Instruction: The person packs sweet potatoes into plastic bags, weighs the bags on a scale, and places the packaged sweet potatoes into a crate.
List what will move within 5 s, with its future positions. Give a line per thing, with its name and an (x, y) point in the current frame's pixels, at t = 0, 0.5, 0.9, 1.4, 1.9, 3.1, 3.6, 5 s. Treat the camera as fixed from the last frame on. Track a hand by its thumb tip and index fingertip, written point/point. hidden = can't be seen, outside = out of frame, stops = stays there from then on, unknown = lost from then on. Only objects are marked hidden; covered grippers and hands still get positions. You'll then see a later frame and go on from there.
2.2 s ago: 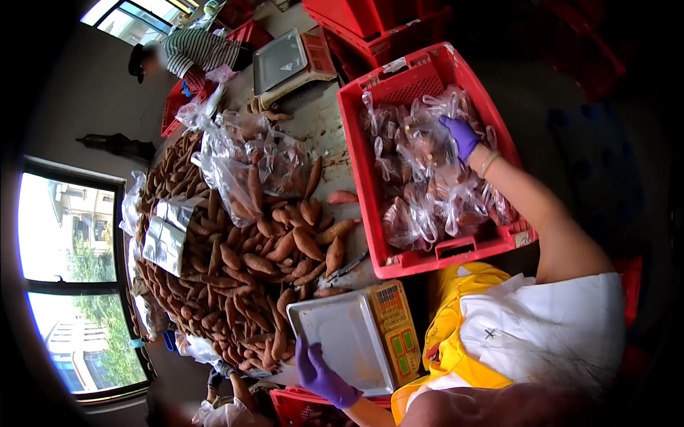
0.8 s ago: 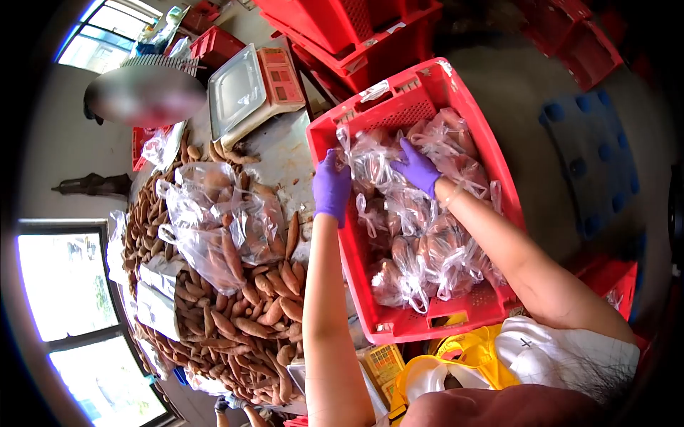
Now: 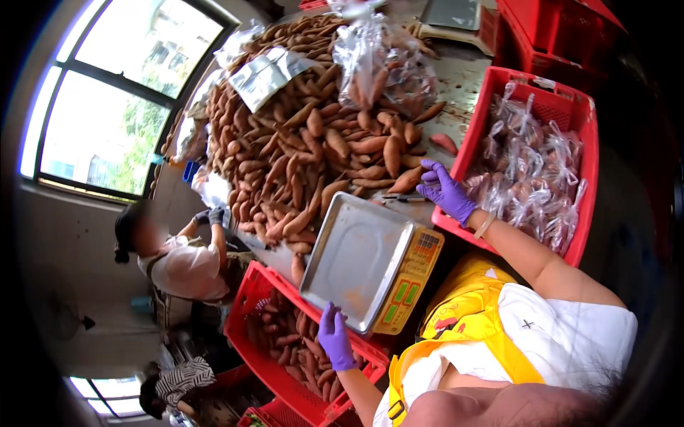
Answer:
clear plastic bag of sweet potatoes: (363, 73) (361, 71) (335, 87) (311, 248) (352, 261) (354, 262) (351, 266) (352, 275)
plump sweet potato: hidden hidden hidden hidden hidden hidden (328, 315) (302, 323)
left hand: (340, 316)/(331, 304) (348, 363)/(343, 358) (337, 358)/(331, 352) (272, 301)/(239, 298) (316, 313)/(303, 304) (323, 257)/(296, 249) (305, 270)/(288, 263) (291, 336)/(300, 325)
right hand: (418, 189)/(423, 164) (353, 71)/(390, 51) (284, 66)/(283, 65) (241, 207)/(234, 214) (352, 228)/(315, 232) (346, 282)/(342, 285) (333, 268)/(320, 263) (373, 255)/(362, 255)

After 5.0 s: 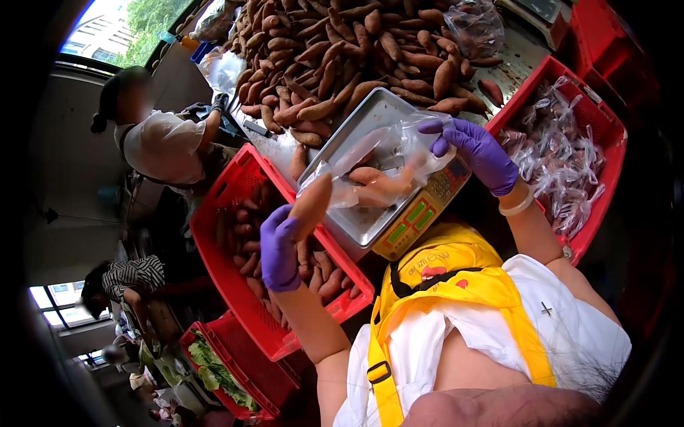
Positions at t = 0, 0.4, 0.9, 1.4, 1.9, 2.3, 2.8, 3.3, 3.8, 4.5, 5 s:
clear plastic bag of sweet potatoes: (379, 171) (370, 177) (366, 182) (367, 179) (363, 172) (361, 182) (360, 179) (366, 169) (357, 168) (357, 165) (398, 163)
small sweet potato: hidden hidden hidden (297, 292) (387, 191) hidden hidden hidden hidden hidden hidden
tan sweet potato: hidden hidden hidden hidden hidden hidden (359, 159) (281, 255) hidden hidden hidden
long reddish sweet potato: hidden hidden hidden hidden hidden hidden hidden hidden (260, 242) (240, 233) (345, 145)
left hand: (294, 219)/(306, 211) (271, 283)/(261, 283) (280, 277)/(271, 275) (309, 285)/(301, 288) (382, 187)/(377, 173) (427, 182)/(420, 173) (371, 149)/(379, 145) (277, 262)/(282, 249) (265, 235)/(261, 245) (252, 269)/(252, 239) (359, 199)/(336, 166)
right hand: (447, 133)/(428, 132) (449, 148)/(438, 123) (437, 166)/(433, 126) (434, 165)/(429, 136) (409, 171)/(397, 166) (420, 180)/(409, 175) (427, 123)/(411, 121) (435, 113)/(419, 111) (415, 110)/(403, 111) (413, 109)/(399, 110) (438, 116)/(413, 117)

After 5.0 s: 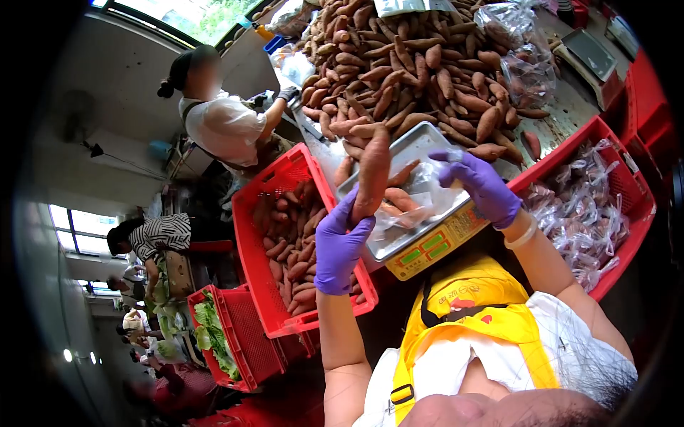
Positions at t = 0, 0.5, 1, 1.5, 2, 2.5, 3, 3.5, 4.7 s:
clear plastic bag of sweet potatoes: (411, 197) (425, 194) (439, 184) (424, 198) (428, 197) (412, 203) (411, 209) (411, 209) (390, 203)
long reddish sweet potato: (372, 174) (437, 195) (475, 182) (464, 190) (426, 220) (427, 210) hidden hidden hidden
left hand: (374, 219)/(363, 189) (422, 224)/(413, 195) (444, 204)/(440, 197) (385, 300)/(375, 275) (408, 231)/(410, 204) (379, 221)/(370, 208) (347, 264)/(334, 248) (393, 195)/(367, 168) (358, 242)/(363, 210)
right hand: (452, 166)/(434, 161) (462, 162)/(443, 160) (482, 165)/(457, 173) (478, 168)/(449, 177) (464, 175)/(446, 169) (467, 190)/(451, 177) (498, 195)/(491, 171) (403, 183)/(424, 129) (423, 195)/(426, 179)

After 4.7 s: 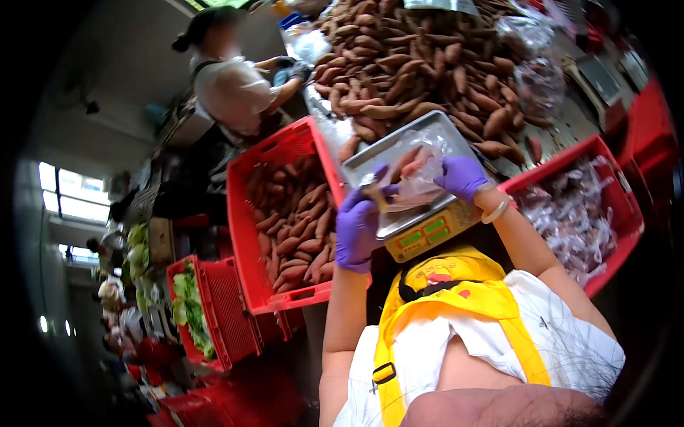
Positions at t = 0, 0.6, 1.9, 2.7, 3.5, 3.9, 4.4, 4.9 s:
clear plastic bag of sweet potatoes: (411, 173) (424, 172) (397, 203) (388, 207) (549, 221) (609, 205) (591, 209) (600, 182)
left hand: (375, 207)/(384, 176) (384, 212)/(391, 180) (387, 175)/(390, 175) (409, 175)/(409, 164) (522, 184)/(529, 142) (441, 210)/(448, 194) (433, 226)/(438, 214) (414, 224)/(418, 211)
right hand: (436, 175)/(439, 161) (449, 130)/(455, 121) (442, 179)/(449, 176) (401, 160)/(391, 143) (472, 178)/(476, 170) (609, 196)/(610, 194) (591, 210)/(597, 210) (530, 134)/(534, 125)

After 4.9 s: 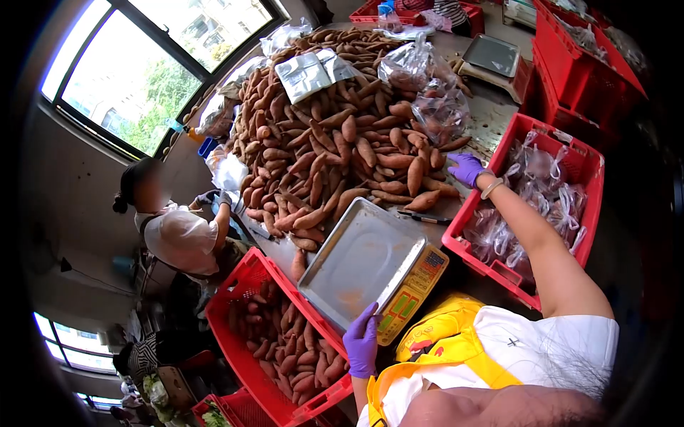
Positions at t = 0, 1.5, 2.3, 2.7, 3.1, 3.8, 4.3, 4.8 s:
clear plastic bag of sweet potatoes: (440, 113) (413, 113) (335, 290) (325, 299) (325, 299) (342, 279) (336, 297) (337, 295)
left hand: (373, 321)/(372, 308) (337, 307)/(336, 295) (316, 286)/(312, 280) (291, 310)/(260, 305) (301, 292)/(266, 287) (284, 316)/(300, 288) (298, 340)/(298, 310) (290, 342)/(295, 310)
right hand: (449, 168)/(450, 156) (377, 48)/(377, 60) (342, 247)/(336, 250) (369, 260)/(358, 220) (331, 253)/(335, 197) (333, 288)/(329, 287) (363, 289)/(359, 279) (372, 288)/(361, 277)

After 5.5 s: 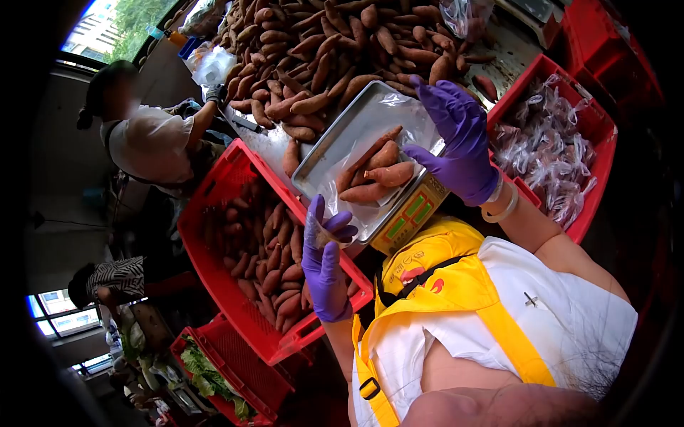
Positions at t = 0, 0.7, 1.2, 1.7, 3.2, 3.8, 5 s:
clear plastic bag of sweet potatoes: (374, 171) (374, 174) (365, 181) (364, 182) (382, 176) (381, 157) (430, 190)
thick sweet potato: (366, 192) (391, 180) (294, 261) hidden hidden hidden hidden
left hand: (333, 243)/(318, 206) (398, 172)/(392, 166) (301, 265)/(296, 262) (281, 282)/(269, 287) (305, 235)/(281, 222) (382, 194)/(349, 158) (403, 154)/(392, 131)
right hand: (412, 146)/(417, 87) (428, 132)/(420, 135) (436, 112)/(424, 113) (423, 117)/(416, 122) (471, 138)/(461, 111) (402, 152)/(415, 114) (463, 135)/(449, 129)

